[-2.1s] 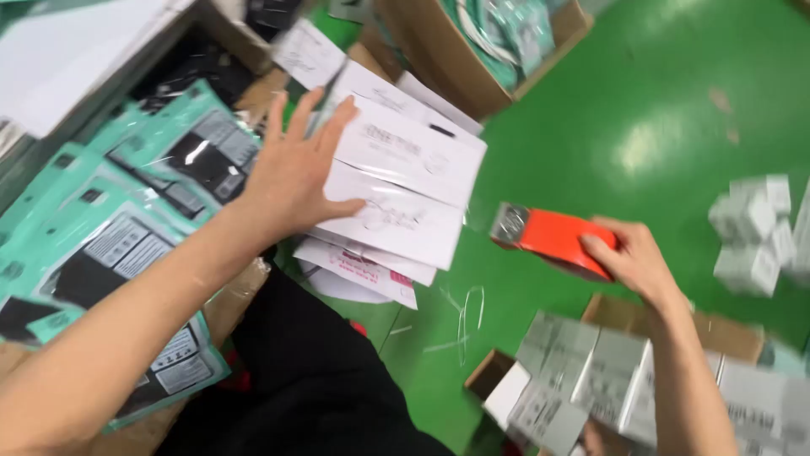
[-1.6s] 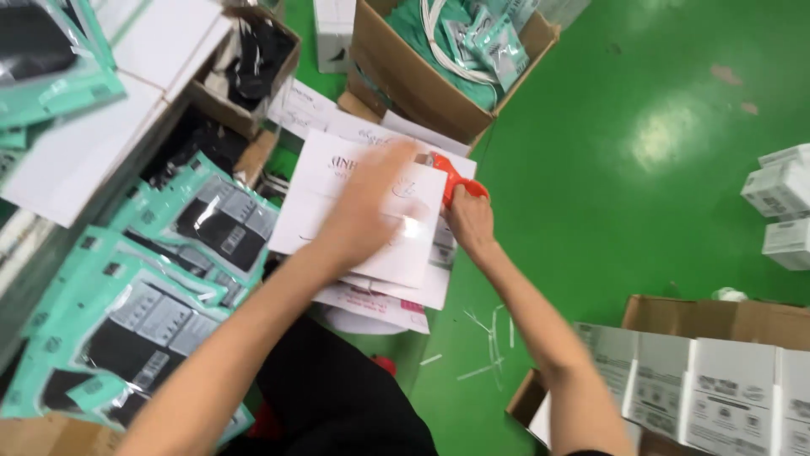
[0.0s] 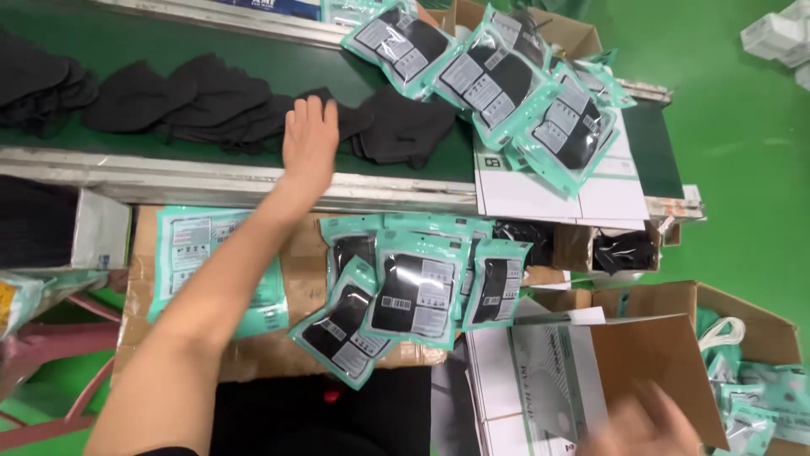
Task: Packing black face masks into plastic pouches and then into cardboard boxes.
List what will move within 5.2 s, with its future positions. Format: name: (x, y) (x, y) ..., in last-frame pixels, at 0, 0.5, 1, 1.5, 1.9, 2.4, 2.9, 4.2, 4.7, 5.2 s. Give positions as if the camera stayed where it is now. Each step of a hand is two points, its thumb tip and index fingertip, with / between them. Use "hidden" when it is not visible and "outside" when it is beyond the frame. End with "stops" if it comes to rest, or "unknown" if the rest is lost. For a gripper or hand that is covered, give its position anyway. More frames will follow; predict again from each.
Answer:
stack of black masks: (399, 127) (447, 137) (459, 127) (294, 295) (278, 308) (292, 267) (302, 268) (298, 260) (224, 291) (230, 289)
teal plastic pouch: (209, 260) (209, 260) (209, 260) (209, 260) (209, 260) (209, 260) (209, 260) (211, 254) (201, 251) (230, 214)
left hand: (332, 131)/(338, 100) (444, 184)/(450, 133) (451, 179)/(446, 130) (277, 316)/(266, 268) (260, 326)/(247, 292) (289, 303)/(258, 230) (293, 282)/(263, 209) (177, 297)/(176, 288) (181, 288)/(182, 263) (162, 317)/(147, 307)

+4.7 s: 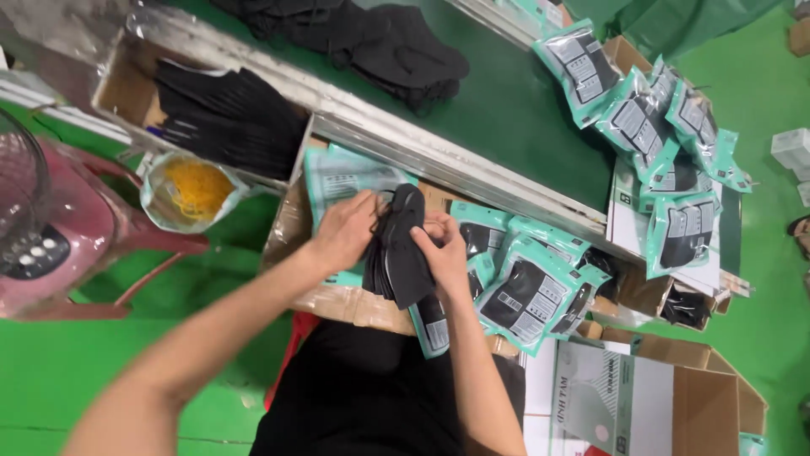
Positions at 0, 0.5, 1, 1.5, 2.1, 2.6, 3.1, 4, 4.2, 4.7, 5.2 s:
stack of black masks: (400, 247) (430, 253) (449, 228) (514, 293) (498, 326) hidden hidden hidden hidden hidden hidden
teal plastic pouch: (354, 196) (414, 179) (397, 184) (476, 281) (473, 319) outside hidden hidden hidden hidden hidden
stack of black masks: (405, 57) (405, 57) (405, 57) (405, 57) (405, 57) (405, 57) (405, 57) (597, 126) (640, 107) (619, 144) (682, 149)
left hand: (372, 232)/(382, 212) (410, 264)/(406, 253) (429, 241)/(421, 235) (531, 293)/(537, 263) (508, 279)/(505, 278) (523, 185)/(536, 141) (508, 131)/(520, 121) (530, 128)/(532, 119) (595, 162)/(618, 125) (563, 166)/(582, 93) (454, 198)/(463, 185)
right hand: (413, 232)/(418, 221) (448, 243)/(455, 236) (455, 269)/(458, 277) (523, 299)/(541, 289) (551, 302)/(547, 296) outside (646, 406)/(648, 404) (574, 140)/(581, 135) (610, 135)/(606, 121) (575, 163)/(622, 120) (625, 171)/(627, 155)

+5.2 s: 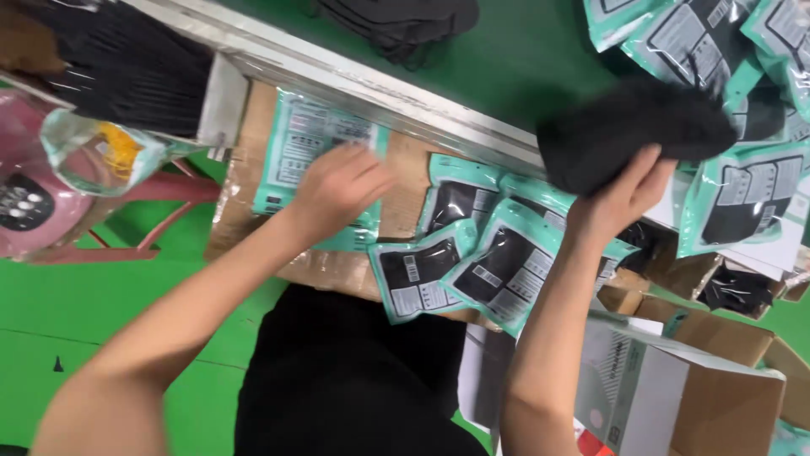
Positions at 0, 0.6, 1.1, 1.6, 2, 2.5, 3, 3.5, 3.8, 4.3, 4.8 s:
stack of black masks: (633, 129) (354, 239) (421, 264) (464, 200) (506, 296) (477, 347) (448, 331) (511, 285) hidden hidden hidden
teal plastic pouch: (323, 158) (315, 167) (407, 172) (411, 162) (459, 252) (443, 306) (416, 311) (496, 274) (541, 346) (523, 338) (458, 307)
filled teal mask pouch: (421, 272) (421, 272) (421, 272) (421, 272) (421, 272) (421, 272) (421, 272) (417, 291) (426, 253) (490, 292) (471, 267)
filled teal mask pouch: (509, 266) (509, 266) (509, 266) (509, 266) (509, 266) (509, 266) (509, 266) (515, 261) (516, 343) (534, 332) (497, 301)
left hand: (391, 184)/(396, 168) (327, 209)/(328, 196) (386, 255)/(373, 230) (433, 248)/(432, 236) (481, 309)/(497, 268) (455, 264)/(449, 263) (460, 265)/(457, 260) (429, 282)/(418, 236) (434, 267)/(431, 240) (464, 329)/(493, 265) (440, 316)/(472, 263)
right hand: (625, 143)/(636, 120) (380, 215)/(384, 209) (437, 241)/(448, 224) (453, 259)/(446, 255) (500, 290)/(520, 267) (556, 296)/(556, 285) (488, 332)/(489, 316) (539, 287)/(551, 274) (568, 334)/(557, 321) (502, 346)/(602, 323) (472, 331)/(535, 280)

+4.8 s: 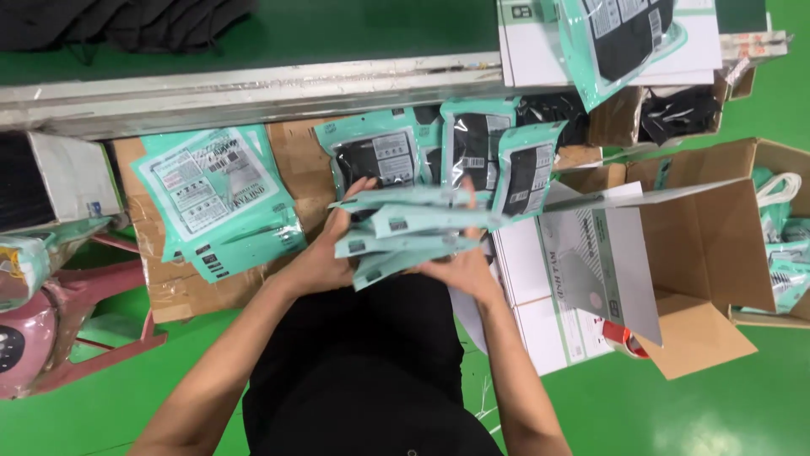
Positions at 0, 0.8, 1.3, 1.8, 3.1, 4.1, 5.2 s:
white cardboard box: (648, 257) (671, 289) (640, 253) stops
teal plastic pouch: (418, 247) (674, 300) hidden hidden hidden hidden hidden
filled teal mask pouch: (405, 205) (625, 290) hidden hidden hidden hidden hidden
filled teal mask pouch: (424, 225) (654, 295) hidden hidden hidden hidden hidden
stack of black masks: (146, 19) (146, 19) (51, 7) outside outside (294, 179) (262, 222)
teal plastic pouch: (209, 186) (209, 186) (209, 186) (209, 186) (209, 186) (209, 186) (196, 168)
left hand: (380, 264)/(381, 201) (589, 330)/(623, 320) (93, 59)/outside (208, 21)/outside (244, 115)/(192, 58) (257, 236)/(245, 207) (221, 223)/(218, 207)
right hand: (413, 263)/(457, 189) (675, 275)/(663, 265) (640, 216)/(646, 194) (393, 111)/(390, 80) outside (333, 154)/(324, 161) (283, 196)/(285, 176)

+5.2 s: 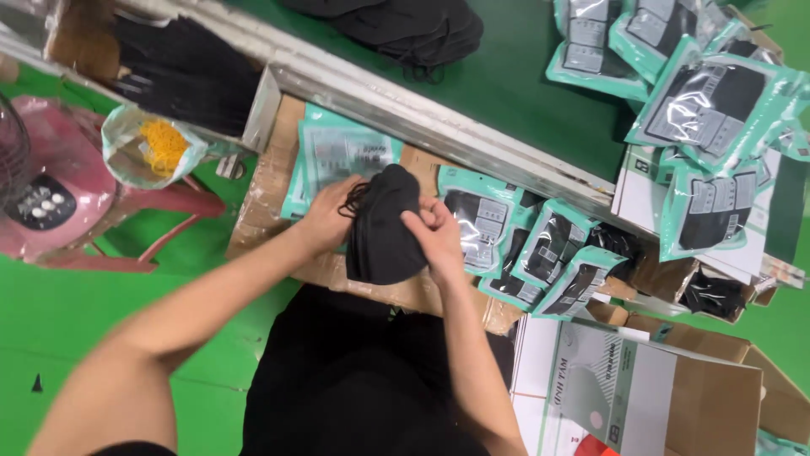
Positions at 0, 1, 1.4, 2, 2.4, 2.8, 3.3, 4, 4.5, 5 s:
stack of black masks: (383, 225) (484, 217) (512, 199) (544, 258) (565, 272) (548, 278) (615, 158) (535, 128) (504, 73) (510, 67)
teal plastic pouch: (348, 158) (456, 173) (486, 165) (552, 251) (588, 270) (577, 276) (648, 140) (573, 131) (540, 56) (553, 48)
filled teal mask pouch: hidden hidden hidden hidden hidden (697, 105) (701, 102) (612, 110) (577, 19) (583, 23)
filled teal mask pouch: hidden hidden hidden hidden hidden (739, 126) (739, 126) (725, 127) (790, 12) (790, 12)
filled teal mask pouch: hidden hidden hidden hidden hidden hidden outside outside outside (631, 4)
left hand: (364, 214)/(371, 201) (465, 229)/(460, 213) (487, 237)/(484, 220) (577, 263)/(599, 233) (552, 234)/(557, 224) (560, 242)/(561, 234) (631, 146)/(627, 124) (553, 129)/(553, 121) (513, 44)/(519, 41) (516, 40)/(524, 39)
right hand: (416, 214)/(420, 199) (501, 225)/(544, 215) (512, 243)/(511, 235) (567, 287)/(577, 268) (626, 280)/(632, 275) (624, 267)/(627, 257) (668, 145)/(704, 147) (733, 133)/(763, 92) outside (609, 27)/(650, 8)

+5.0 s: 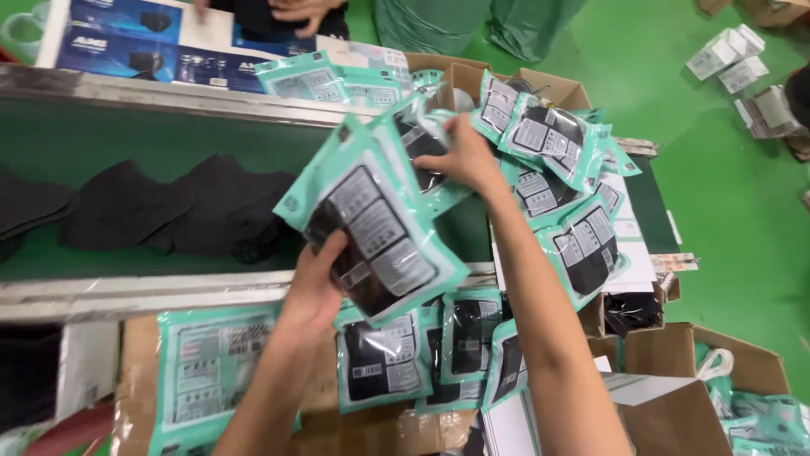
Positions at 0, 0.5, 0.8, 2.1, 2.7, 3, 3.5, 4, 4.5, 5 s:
teal plastic pouch: (371, 228) (604, 345) outside (690, 412) (676, 438) stops
filled teal mask pouch: (386, 196) (602, 313) outside hidden hidden hidden hidden hidden hidden hidden
filled teal mask pouch: (424, 149) (571, 279) (778, 454) hidden hidden hidden hidden hidden hidden hidden
stack of black masks: hidden hidden hidden (283, 244) (319, 209) (370, 179) (379, 209) (381, 272) (254, 455) outside
teal plastic pouch: (215, 374) (215, 374) (215, 374) (215, 374) (215, 374) (215, 374) (215, 374) (219, 367) (223, 344) (262, 362)
left hand: (335, 232)/(346, 220) (561, 347)/(546, 309) (622, 363)/(630, 323) (489, 370)/(501, 347) (270, 231)/(264, 201) (354, 223)/(345, 173) (373, 247)/(331, 164) (211, 447)/(207, 445) (223, 446)/(228, 419) outside
right hand: (419, 168)/(446, 135) (629, 382)/(632, 309) outside (665, 445)/(681, 420) (436, 240)/(438, 228) (381, 186)/(398, 157) (368, 235)/(404, 166) (402, 279)/(396, 255) (279, 426)/(275, 406) (300, 439)/(309, 419)

